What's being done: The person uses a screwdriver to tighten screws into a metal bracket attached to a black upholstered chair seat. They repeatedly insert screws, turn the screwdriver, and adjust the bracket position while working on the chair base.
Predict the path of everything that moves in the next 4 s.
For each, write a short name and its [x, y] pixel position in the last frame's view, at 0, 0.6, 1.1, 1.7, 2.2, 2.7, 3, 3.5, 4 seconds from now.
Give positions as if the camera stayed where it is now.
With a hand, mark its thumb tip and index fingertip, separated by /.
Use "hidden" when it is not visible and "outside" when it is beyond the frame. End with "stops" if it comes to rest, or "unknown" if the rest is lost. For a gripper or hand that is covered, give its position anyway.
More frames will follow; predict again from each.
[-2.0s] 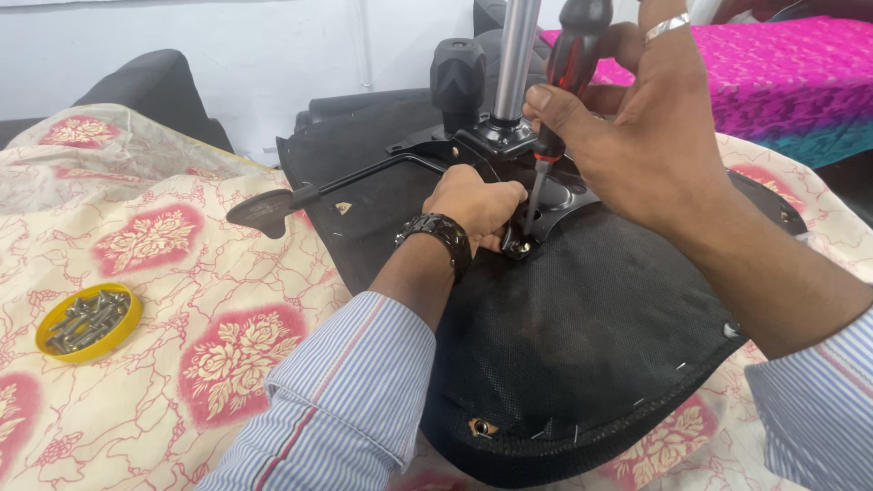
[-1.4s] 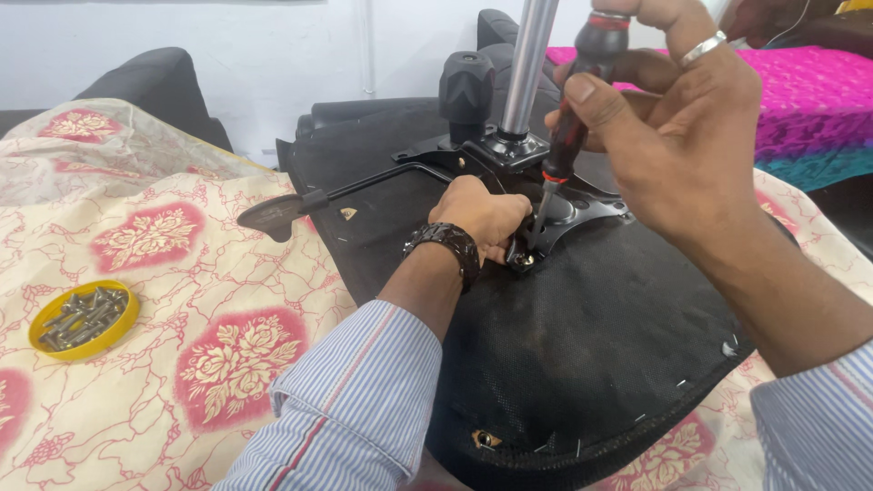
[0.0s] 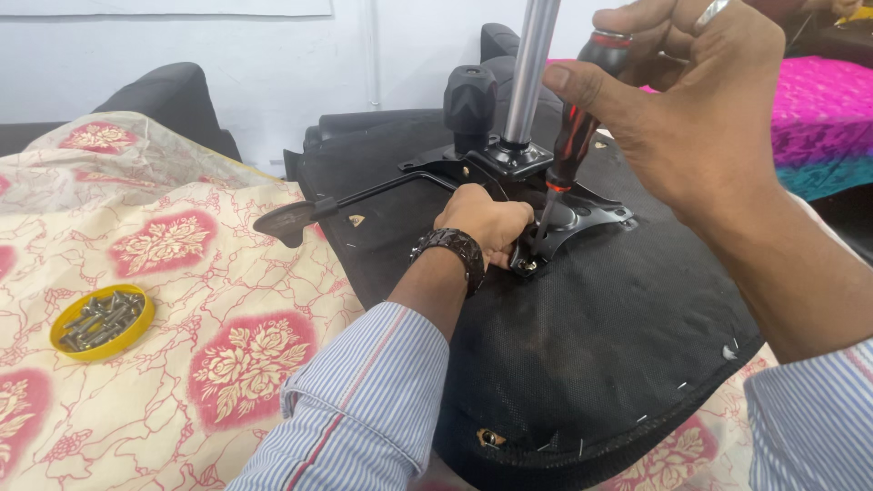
left hand: [528, 214]/[515, 231] [533, 215]/[517, 228] [527, 216]/[512, 229] [531, 214]/[518, 225] [531, 217]/[515, 228] [531, 220]/[517, 228] [521, 214]/[509, 229] [510, 220]/[506, 236] [505, 211]/[501, 228]
right hand: [574, 74]/[601, 33] [563, 87]/[580, 28] [599, 109]/[607, 38] [585, 95]/[599, 27] [584, 101]/[604, 41] [565, 85]/[590, 40] [567, 106]/[589, 102] [600, 176]/[568, 168] [558, 147]/[634, 122]

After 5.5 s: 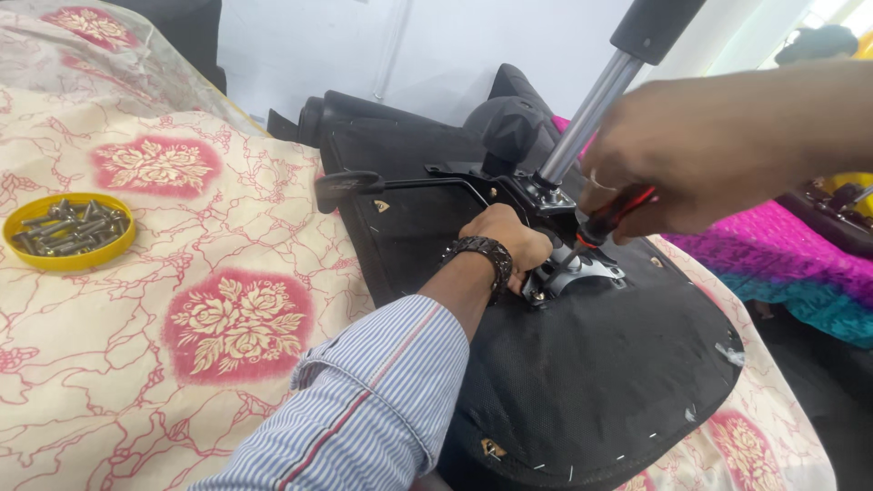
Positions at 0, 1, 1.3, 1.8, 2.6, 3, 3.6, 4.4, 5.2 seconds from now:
red and black screwdriver: [606, 221] [620, 217] [614, 213] [621, 213] [626, 211] [618, 219] [622, 206] [624, 217] [622, 224]
right hand: [618, 245]/[592, 223] [641, 233]/[613, 212] [639, 238]/[583, 199] [635, 212]/[692, 190] [623, 191]/[704, 196] [647, 235]/[619, 211] [639, 198]/[697, 181] [621, 207]/[650, 191] [630, 242]/[636, 230]

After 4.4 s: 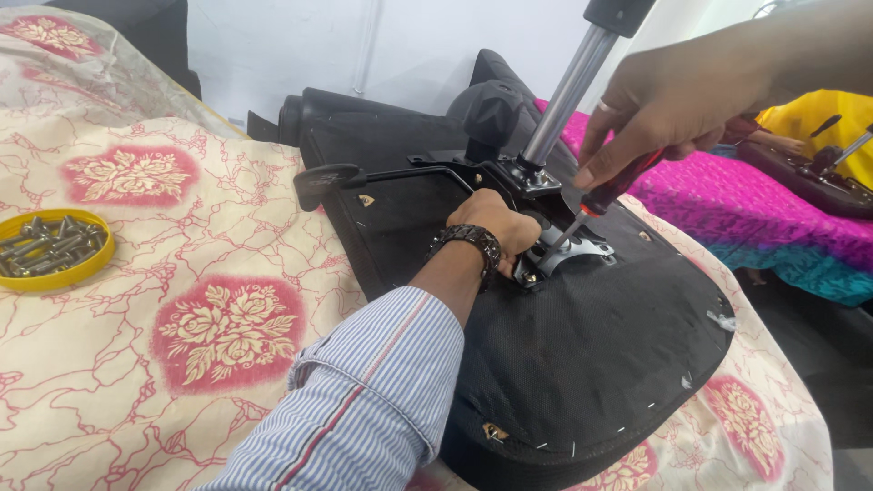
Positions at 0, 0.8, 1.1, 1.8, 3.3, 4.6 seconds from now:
right hand: [601, 183]/[628, 168] [610, 217]/[616, 206] [636, 217]/[583, 196] [604, 182]/[671, 176] [625, 214]/[612, 191] [615, 207]/[553, 171]

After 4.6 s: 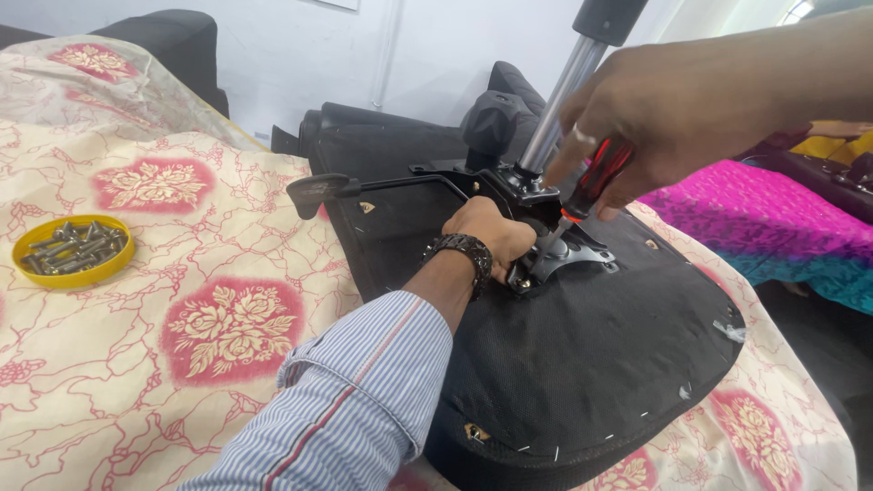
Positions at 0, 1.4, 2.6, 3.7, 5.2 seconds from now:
red and black screwdriver: [589, 187] [677, 221] [691, 332] [691, 332] hidden
left hand: [522, 238]/[508, 251] [518, 250]/[508, 263] [531, 255]/[514, 274] [531, 257]/[513, 271] unknown
right hand: [611, 216]/[549, 181] [701, 210]/[718, 241] [535, 311]/[551, 294] [599, 263]/[554, 297] [611, 242]/[570, 293]

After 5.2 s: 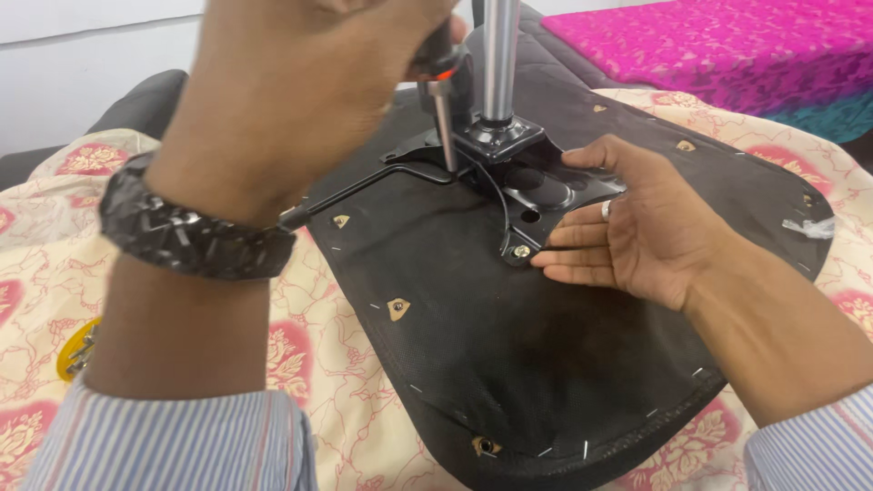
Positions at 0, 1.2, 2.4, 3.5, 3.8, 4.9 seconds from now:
red and black screwdriver: hidden [453, 132] [513, 123] [561, 75] [530, 104] [560, 91]
right hand: [575, 153]/[565, 221] [623, 132]/[565, 220] [635, 133]/[560, 216] [593, 140]/[561, 198] [563, 178]/[548, 196] [547, 183]/[531, 191]

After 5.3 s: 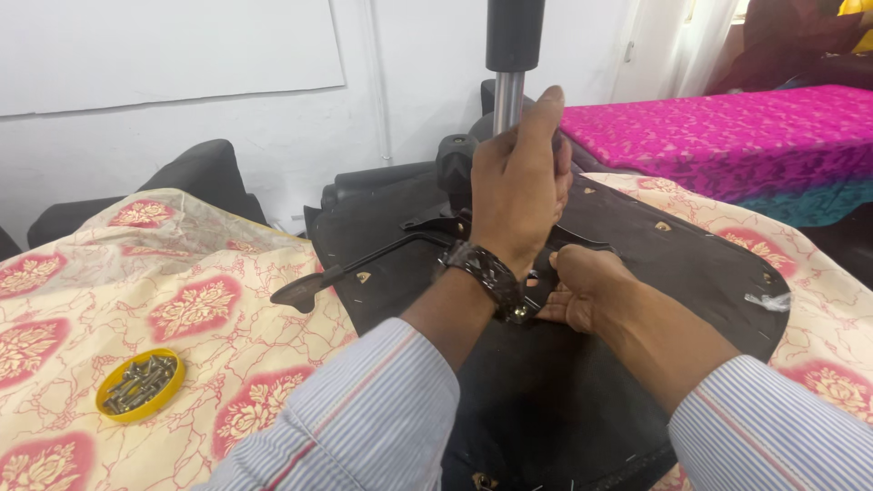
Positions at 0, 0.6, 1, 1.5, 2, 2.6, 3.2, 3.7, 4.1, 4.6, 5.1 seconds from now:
red and black screwdriver: [537, 218] [541, 204] [543, 195] [497, 207] [537, 208] [513, 202] [528, 194] [499, 207] [535, 206] [540, 205] [523, 195]
left hand: [552, 97]/[558, 167] [562, 89]/[582, 135] [566, 95]/[591, 113] [527, 135]/[506, 130] [570, 182]/[574, 116] [540, 165]/[521, 107] [566, 167]/[548, 91] [527, 184]/[497, 117] [571, 181]/[556, 105] [550, 188]/[574, 90] [565, 174]/[550, 95]

